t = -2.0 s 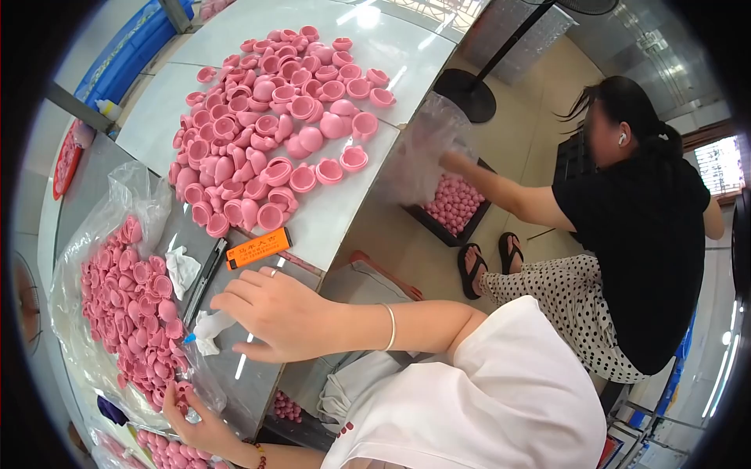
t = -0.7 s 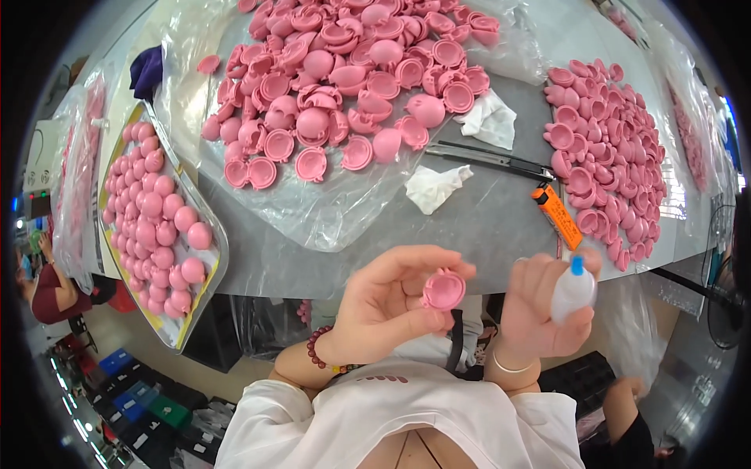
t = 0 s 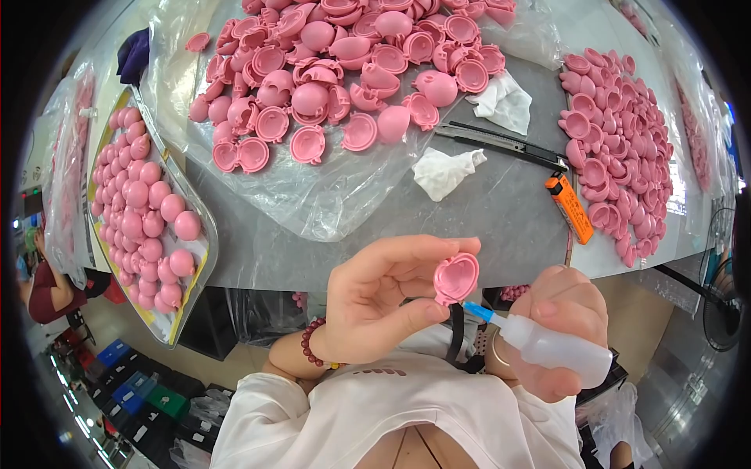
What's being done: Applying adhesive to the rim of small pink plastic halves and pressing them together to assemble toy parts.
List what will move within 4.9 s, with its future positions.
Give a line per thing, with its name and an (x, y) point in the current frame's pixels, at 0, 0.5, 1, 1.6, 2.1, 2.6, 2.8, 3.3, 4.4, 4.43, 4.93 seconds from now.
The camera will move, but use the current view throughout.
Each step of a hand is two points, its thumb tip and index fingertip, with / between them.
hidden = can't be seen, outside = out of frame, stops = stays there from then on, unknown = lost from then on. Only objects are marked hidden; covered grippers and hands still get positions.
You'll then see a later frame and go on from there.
glue bottle with blue nozzle: (552, 348) (555, 344) (563, 291) (479, 332) (517, 322) (508, 309) (507, 310) (505, 310) (509, 307) (511, 305) (531, 312)
orange lighter: (569, 208) (569, 208) (569, 208) (578, 219) (560, 309) (542, 297) (543, 295) (543, 294) (592, 309) (602, 312) (540, 216)
left hand: (447, 316)/(443, 243) (452, 314)/(449, 243) (439, 323)/(447, 233) (482, 361)/(487, 328) (514, 335)/(512, 332) (509, 315)/(507, 318) (508, 317)/(508, 316) (507, 318)/(509, 315) (510, 311)/(509, 311) (509, 311)/(509, 310) (527, 326)/(537, 302)
right hand: (548, 416)/(539, 309) (563, 408)/(542, 301) (548, 323)/(565, 254) (579, 228)/(603, 209) (577, 303)/(549, 305) (549, 290)/(536, 297) (550, 290)/(536, 299) (549, 288)/(537, 301) (578, 300)/(571, 295) (581, 297)/(578, 290) (574, 332)/(581, 310)

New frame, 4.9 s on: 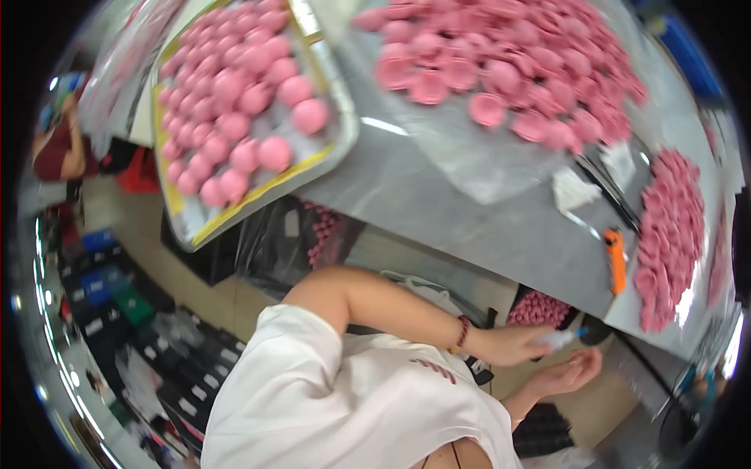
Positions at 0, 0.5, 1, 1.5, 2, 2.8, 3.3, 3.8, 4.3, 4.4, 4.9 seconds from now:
glue bottle with blue nozzle: (554, 340) (620, 329) (603, 268) (621, 285) (624, 333) (623, 328) (629, 325) (628, 348) (657, 179) (654, 176) (646, 167)
pink plastic half shell: hidden hidden (494, 318) (516, 266) (549, 275) (552, 282) (550, 284) (555, 276) (553, 287) (545, 279) (557, 280)
left hand: (548, 351)/(560, 333) (547, 364)/(557, 348) (497, 331)/(523, 321) (501, 294)/(521, 235) (531, 306)/(546, 245) (534, 317)/(550, 259) (530, 317)/(550, 263) (534, 304)/(557, 248) (532, 321)/(558, 263) (531, 312)/(548, 258) (546, 315)/(553, 243)
right hand: (583, 369)/(592, 353) (625, 342)/(622, 301) (595, 263)/(607, 247) (609, 282)/(619, 260) (629, 380)/(624, 300) (628, 375)/(624, 294) (636, 365)/(631, 287) (626, 384)/(639, 313) (651, 192)/(665, 177) (650, 187)/(663, 174) (647, 231)/(664, 220)

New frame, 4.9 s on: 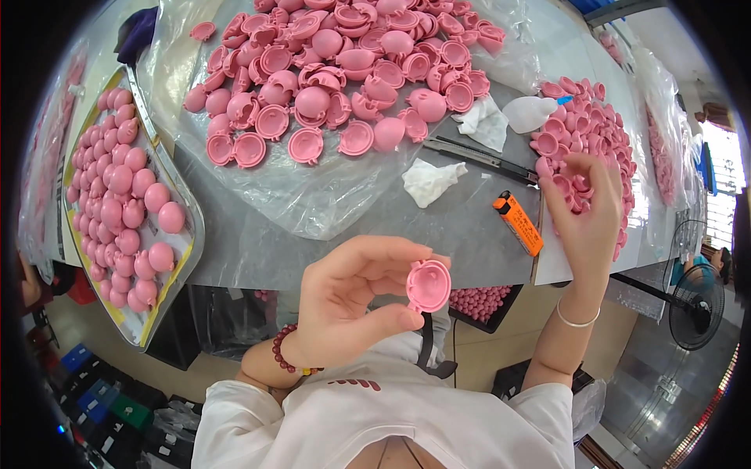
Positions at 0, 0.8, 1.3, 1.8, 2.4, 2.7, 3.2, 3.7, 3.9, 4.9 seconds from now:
pink plastic half shell: (428, 286) (439, 284) (440, 285) (443, 302) (429, 287) (433, 283) (447, 297) (443, 281) (445, 285) (434, 293)
pink plastic half shell with ears: hidden (542, 166) (557, 227) (462, 274) (468, 245) (478, 252) (460, 298) (451, 281) (451, 287) (436, 293)
left hand: (424, 326)/(417, 247) (435, 310)/(434, 260) (435, 323)/(427, 257) (429, 338)/(429, 263) (424, 335)/(420, 259) (427, 326)/(423, 259) (444, 323)/(448, 273) (451, 318)/(452, 258) (452, 320)/(449, 266) (398, 288)/(446, 277)
right hand: (555, 177)/(572, 158) (552, 178)/(555, 153) (547, 229)/(556, 223) (460, 277)/(477, 271) (466, 268)/(478, 234) (480, 268)/(490, 241) (456, 300)/(469, 276) (449, 310)/(465, 300) (468, 302)/(489, 293) (476, 300)/(497, 284)

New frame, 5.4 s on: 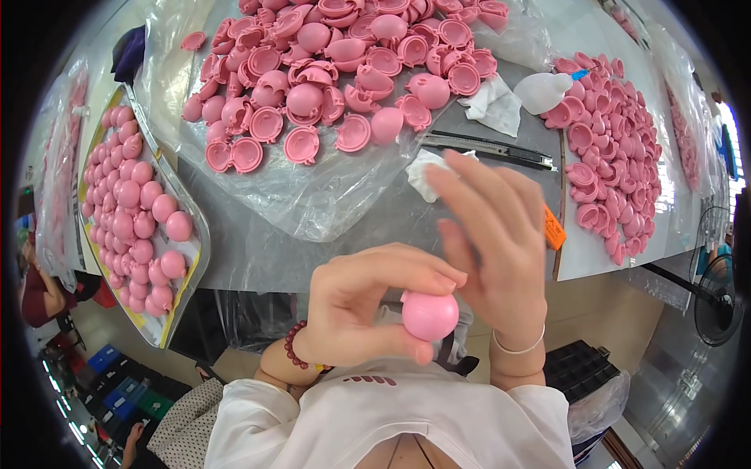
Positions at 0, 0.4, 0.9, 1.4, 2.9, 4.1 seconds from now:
glue bottle with blue nozzle: (543, 91) (543, 91) (543, 91) (543, 91) (543, 91) (582, 255)
crumpled white tissue: (425, 174) (493, 270) (463, 291) (459, 290) (461, 175) (461, 175)
pink plastic half shell: (429, 314) (414, 316) (420, 300) (409, 297) (342, 306) hidden
pink plastic half shell with ears: (431, 314) (416, 316) (421, 299) (410, 297) (339, 306) hidden
left hand: (432, 371)/(440, 275) (425, 369)/(416, 291) (432, 358)/(423, 276) (416, 366)/(414, 271) (334, 347)/(335, 266) (232, 172)/(229, 164)
right hand: (473, 218)/(464, 186) (469, 293)/(491, 268) (449, 321)/(465, 318) (448, 322)/(459, 309) (556, 189)/(603, 155) (606, 279)/(565, 226)

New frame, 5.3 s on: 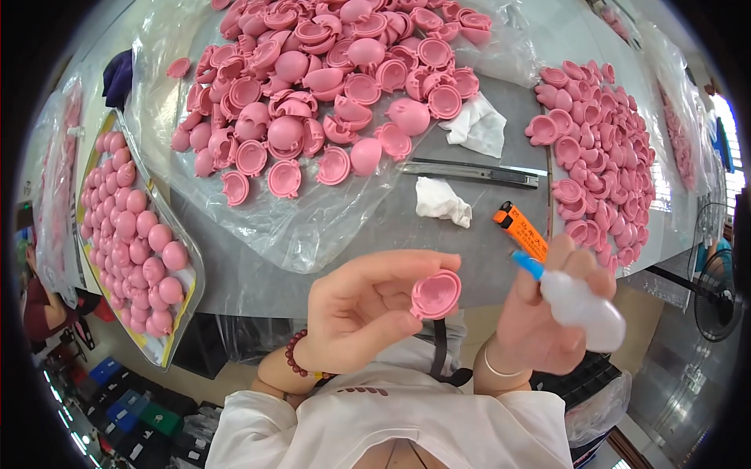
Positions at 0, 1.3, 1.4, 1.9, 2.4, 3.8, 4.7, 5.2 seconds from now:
glue bottle with blue nozzle: (577, 305) (544, 358) (525, 358) (526, 132) (520, 131) (520, 131) (522, 130) (530, 278)
pink plastic half shell: (435, 294) (433, 301) (419, 293) (426, 304) (419, 304) (449, 319) (421, 332) (390, 318)
pink plastic half shell with ears: hidden hidden hidden hidden hidden (460, 315) (418, 336) (381, 322)
left hand: (421, 326)/(422, 254) (423, 334)/(417, 272) (409, 321)/(407, 269) (402, 323)/(420, 257) (397, 323)/(413, 259) (437, 340)/(443, 287) (420, 381)/(420, 315) (342, 339)/(406, 296)
right hand: (587, 347)/(577, 266) (536, 426)/(540, 307) (518, 422)/(524, 312) (540, 153)/(556, 118) (571, 151)/(572, 121) (450, 319)/(467, 301) (538, 150)/(559, 104) (538, 294)/(530, 237)

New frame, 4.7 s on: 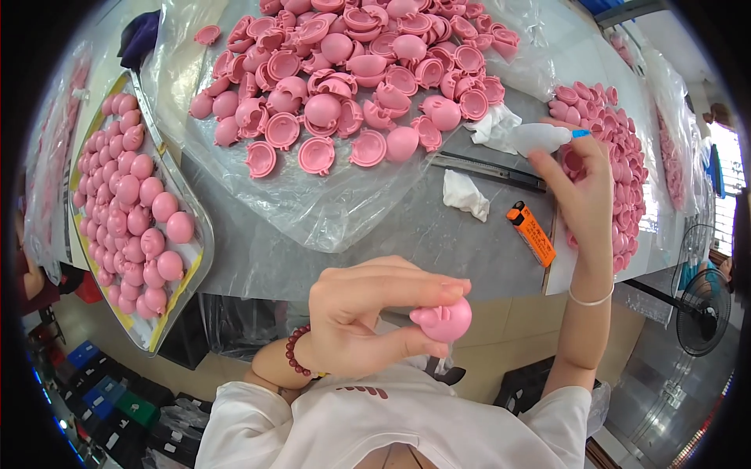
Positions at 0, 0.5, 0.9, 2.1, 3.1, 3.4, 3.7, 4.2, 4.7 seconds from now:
glue bottle with blue nozzle: (540, 138) (547, 268) (529, 267) (520, 287) (555, 349) (536, 348) (544, 343) (548, 333) (589, 196)
pink plastic half shell: (444, 318) (420, 301) (196, 213) hidden hidden hidden hidden hidden hidden
pink plastic half shell with ears: (446, 319) (422, 301) (198, 212) hidden hidden hidden hidden hidden hidden
pink plastic half shell: (261, 158) (261, 158) (261, 158) (437, 261) (461, 289) (459, 291) (458, 293) (451, 291) (447, 284)
left hand: (445, 365)/(451, 298) (392, 314)/(438, 279) (228, 225)/(200, 201) (425, 289)/(441, 273) (447, 326)/(445, 254) unknown
right hand: (551, 158)/(573, 119) (553, 283)/(542, 235) (529, 283)/(521, 245) (516, 310)/(492, 264) (564, 414)/(553, 318) (531, 413)/(524, 321) (550, 410)/(539, 315) (555, 396)/(546, 299) (593, 210)/(608, 184)

